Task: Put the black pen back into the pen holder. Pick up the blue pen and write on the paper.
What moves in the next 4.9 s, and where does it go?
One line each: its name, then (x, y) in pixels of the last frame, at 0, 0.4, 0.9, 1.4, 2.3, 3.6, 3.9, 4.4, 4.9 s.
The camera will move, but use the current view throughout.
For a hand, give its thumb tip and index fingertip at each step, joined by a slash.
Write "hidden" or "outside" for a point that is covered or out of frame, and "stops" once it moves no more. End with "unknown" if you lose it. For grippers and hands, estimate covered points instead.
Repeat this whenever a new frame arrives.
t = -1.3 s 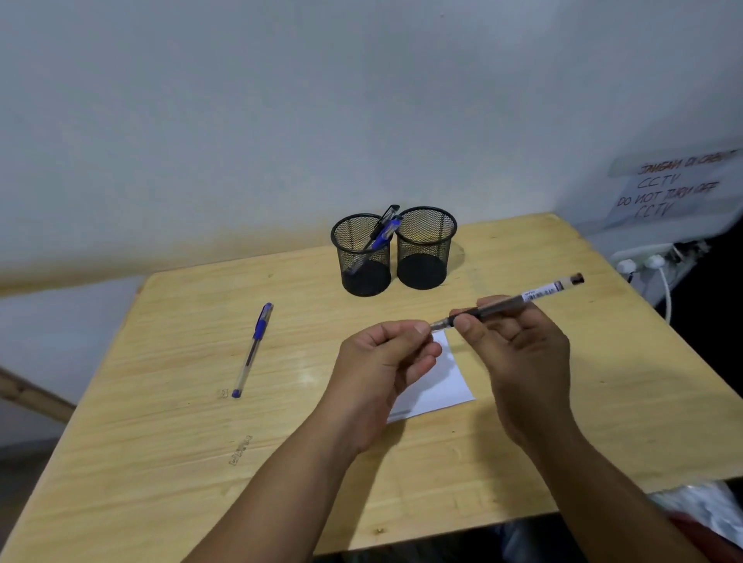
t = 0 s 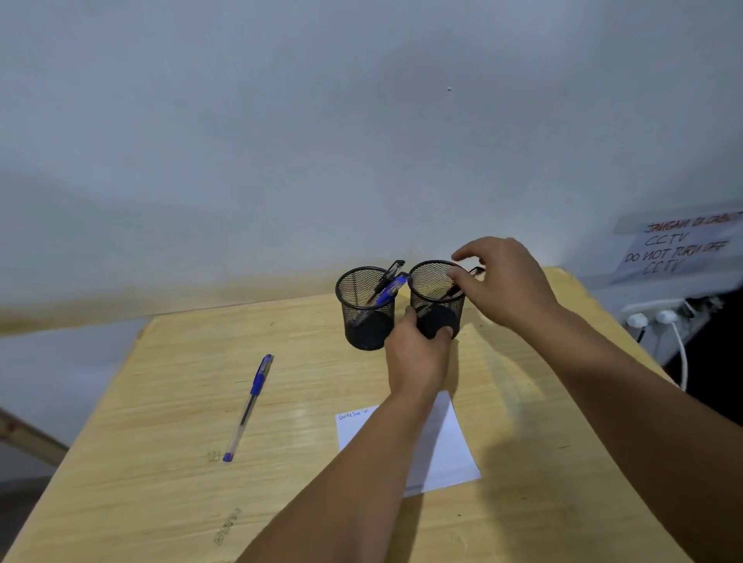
blue pen with clear barrel: (248, 409) (248, 409) (248, 409) (260, 416) (375, 442) (435, 368) (425, 376) (424, 378) (418, 380)
clear pen cap with blue clip: (265, 367) (265, 367) (254, 374) (244, 382) (347, 432) (279, 397) stops
left hand: (448, 327)/(430, 316) (346, 349)/(357, 328) (261, 355)/(265, 332) (228, 387)/(254, 379) (335, 433)/(350, 436) (365, 474)/(342, 402) stops
right hand: (450, 267)/(453, 259) (390, 343)/(384, 333) (227, 445)/(256, 401) (261, 441)/(268, 420) (345, 442)/(352, 434) (400, 383)/(396, 380) (385, 397)/(387, 388) (380, 392)/(390, 394) (375, 396)/(386, 396)

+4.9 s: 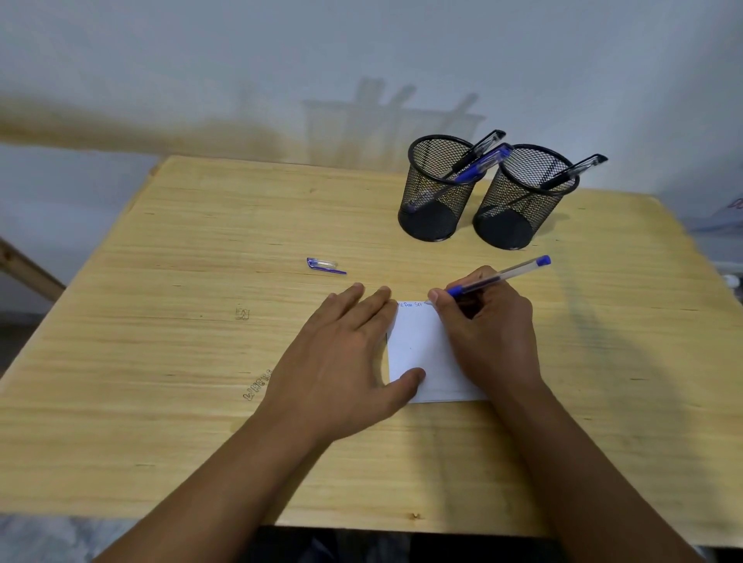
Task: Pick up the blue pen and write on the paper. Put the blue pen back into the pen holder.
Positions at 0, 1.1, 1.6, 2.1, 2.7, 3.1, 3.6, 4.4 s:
blue pen with clear barrel: (490, 280) (539, 282) (603, 316) (633, 304) (675, 299) (687, 320) (740, 187) (592, 164)
clear pen cap with blue clip: (325, 266) (325, 266) (334, 273) (374, 273) (509, 288) (532, 296) (625, 260) hidden
left hand: (421, 367)/(395, 292) (422, 370)/(396, 293) (338, 281)/(334, 249) (360, 277)/(366, 272) (488, 294)/(506, 278) (502, 299)/(528, 286) (573, 275)/(561, 245) (543, 209)/(512, 206)
right hand: (435, 288)/(446, 291) (478, 279)/(481, 278) (518, 300)/(524, 293) (524, 300)/(540, 284) (537, 299)/(555, 277) (543, 308)/(568, 293) (641, 229)/(654, 228) (559, 170)/(556, 158)

